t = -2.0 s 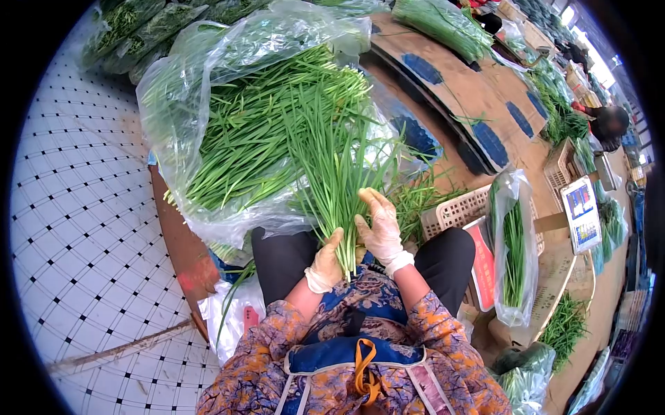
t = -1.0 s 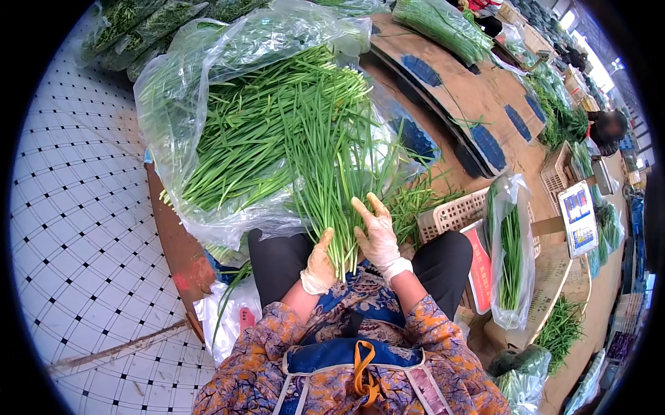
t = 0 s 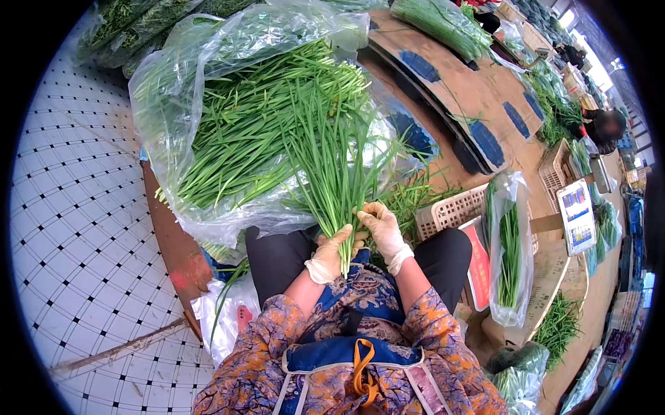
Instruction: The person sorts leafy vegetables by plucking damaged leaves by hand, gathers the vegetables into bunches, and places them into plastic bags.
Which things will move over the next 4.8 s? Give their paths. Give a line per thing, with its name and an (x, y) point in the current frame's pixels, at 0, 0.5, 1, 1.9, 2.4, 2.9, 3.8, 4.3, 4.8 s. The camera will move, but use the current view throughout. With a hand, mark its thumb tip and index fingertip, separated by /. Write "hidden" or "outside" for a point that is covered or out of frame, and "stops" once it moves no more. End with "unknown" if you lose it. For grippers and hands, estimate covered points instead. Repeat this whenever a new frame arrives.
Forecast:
small bunch of garlic chives: (336, 187) (333, 189) (334, 185) (455, 182) (479, 194) (503, 170) (541, 249) hidden hidden
left hand: (347, 227)/(357, 228) (344, 230)/(353, 227) (341, 220)/(354, 222) (425, 212)/(424, 191) (417, 267)/(412, 266) (493, 217)/(490, 166) (429, 178)/(420, 143) (314, 173)/(305, 154) (315, 176)/(314, 168)
right hand: (360, 214)/(360, 212) (365, 210)/(361, 216) (373, 235)/(370, 232) (440, 206)/(434, 200) (471, 212)/(458, 195) (501, 244)/(509, 219) (519, 264)/(531, 250) (406, 165)/(412, 140) (362, 85)/(349, 56)

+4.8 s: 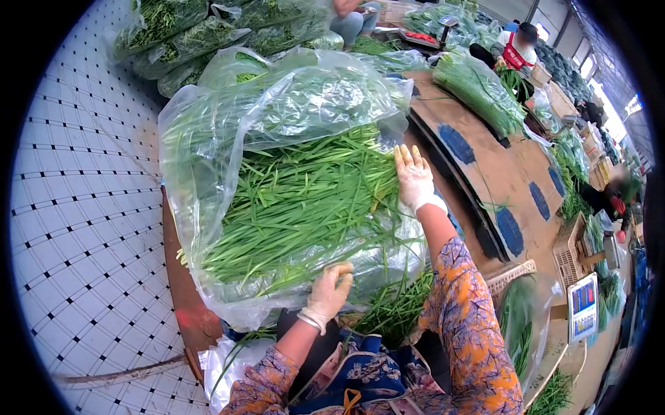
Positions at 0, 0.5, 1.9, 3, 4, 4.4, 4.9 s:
large bundle of garlic chives: (317, 192) (324, 197) (422, 311) (335, 225) (335, 220) stops
small bunch of garlic chives: hidden hidden hidden hidden (324, 295) (340, 296) (356, 292)
left hand: (349, 279)/(348, 269) (356, 275)/(354, 265) (466, 327)/(494, 289) (361, 323)/(369, 316) (350, 321)/(363, 315) (354, 333)/(365, 329) (350, 334)/(361, 327)
right hand: (407, 181)/(399, 148) (401, 208)/(398, 182) (472, 306)/(509, 278) (381, 316)/(397, 303) (407, 320)/(409, 322) (365, 317)/(368, 304) (440, 312)/(435, 317)

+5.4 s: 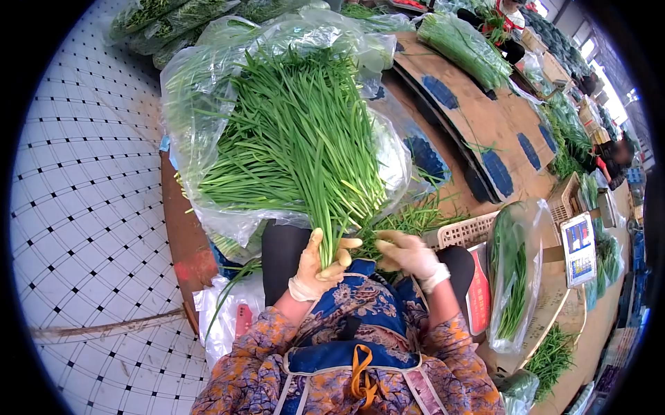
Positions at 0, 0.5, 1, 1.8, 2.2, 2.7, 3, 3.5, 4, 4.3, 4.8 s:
small bunch of garlic chives: (320, 197) (313, 205) (299, 206) (286, 205) (282, 204) (290, 203) (292, 205) (291, 206) (283, 203) (251, 187) (279, 198)
left hand: (323, 234)/(355, 240) (336, 238)/(352, 239) (324, 236)/(342, 235) (329, 227)/(340, 226) (323, 230)/(333, 227) (332, 221)/(335, 220) (330, 226)/(332, 222) (321, 229)/(330, 225) (308, 230)/(318, 223) (263, 225)/(286, 225) (303, 225)/(316, 218)
right hand: (385, 240)/(388, 234) (386, 235)/(377, 238) (364, 241)/(357, 249) (351, 223)/(365, 215) (347, 229)/(360, 206) (340, 230)/(342, 218) (339, 249)/(333, 233) (340, 224)/(343, 228) (366, 251)/(365, 253) (334, 233)/(337, 222) (335, 212)/(337, 222)

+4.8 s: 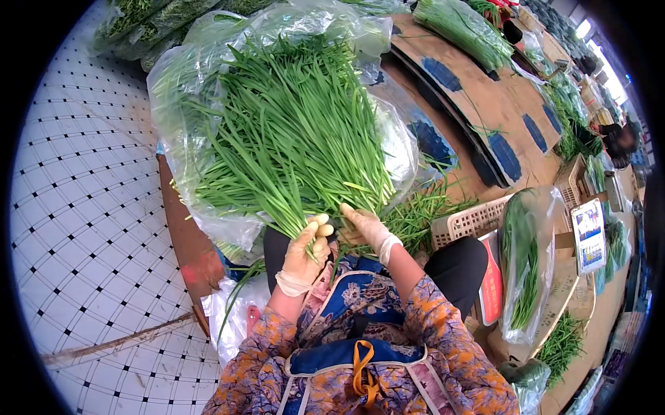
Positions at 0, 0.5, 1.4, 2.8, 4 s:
small bunch of garlic chives: (281, 199) (298, 192) (248, 171) (297, 199) (298, 191)
left hand: (308, 226)/(322, 218) (334, 215)/(336, 216) (290, 191)/(294, 185) (346, 223)/(352, 219) (336, 217)/(344, 208)
right hand: (342, 209)/(344, 219) (343, 241)/(345, 231) (391, 249)/(396, 238) (371, 224)/(370, 232) (384, 184)/(390, 186)

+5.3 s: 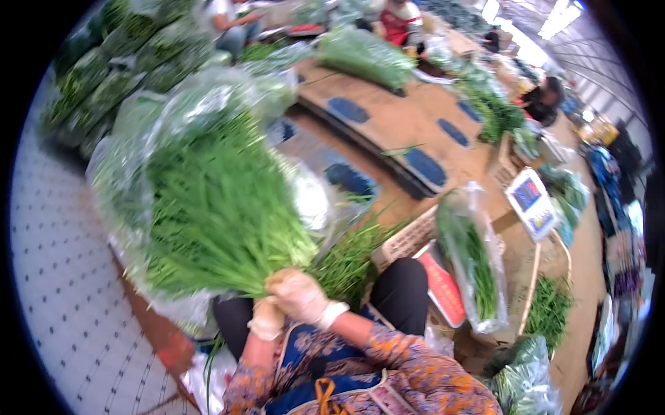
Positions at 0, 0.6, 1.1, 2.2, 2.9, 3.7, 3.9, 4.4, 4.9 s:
small bunch of garlic chives: (218, 259) (194, 252) (225, 268) (238, 268) (234, 265) (259, 245) (340, 225) (414, 211) (466, 239)
left hand: (271, 292)/(279, 279) (210, 275)/(227, 254) (257, 282)/(268, 272) (270, 287)/(279, 283) (268, 293)/(271, 287) (297, 295)/(288, 277) (342, 316)/(332, 294) (418, 264)/(417, 236) (471, 198)/(471, 195)
right hand: (273, 300)/(273, 285) (292, 259)/(306, 249) (307, 243)/(303, 244) (309, 289)/(311, 289) (281, 275)/(278, 281) (273, 299)/(283, 263) (329, 261)/(327, 254) (425, 274)/(427, 253) (483, 280)/(494, 260)

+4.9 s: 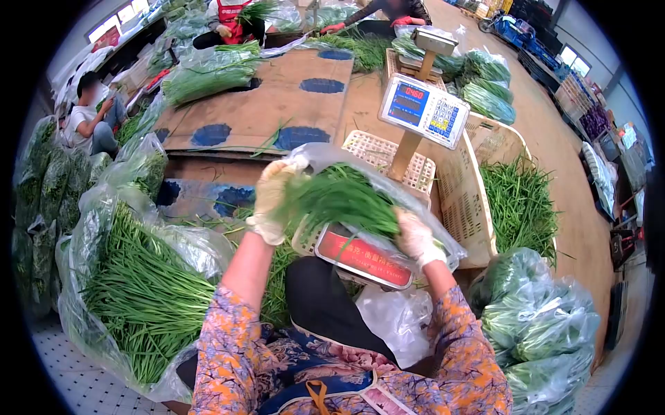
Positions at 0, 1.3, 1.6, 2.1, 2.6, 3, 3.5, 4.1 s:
narrow clear plastic bag of chives: (379, 205) (371, 232) (356, 233) (357, 234) (354, 241) (361, 247) (351, 241) (637, 298)
left hand: (300, 169)/(300, 165) (286, 177)/(293, 159) (276, 169)/(280, 175) (413, 258)/(429, 262) (384, 256)/(395, 259) (322, 227)/(337, 236) (247, 305)/(258, 308) (240, 332)/(253, 339)
right hand: (392, 236)/(392, 208) (492, 245)/(491, 246) (502, 225)/(482, 215) (400, 262)/(386, 243) (426, 252)/(411, 243) (389, 314)/(382, 310) (381, 285)/(405, 253) unknown

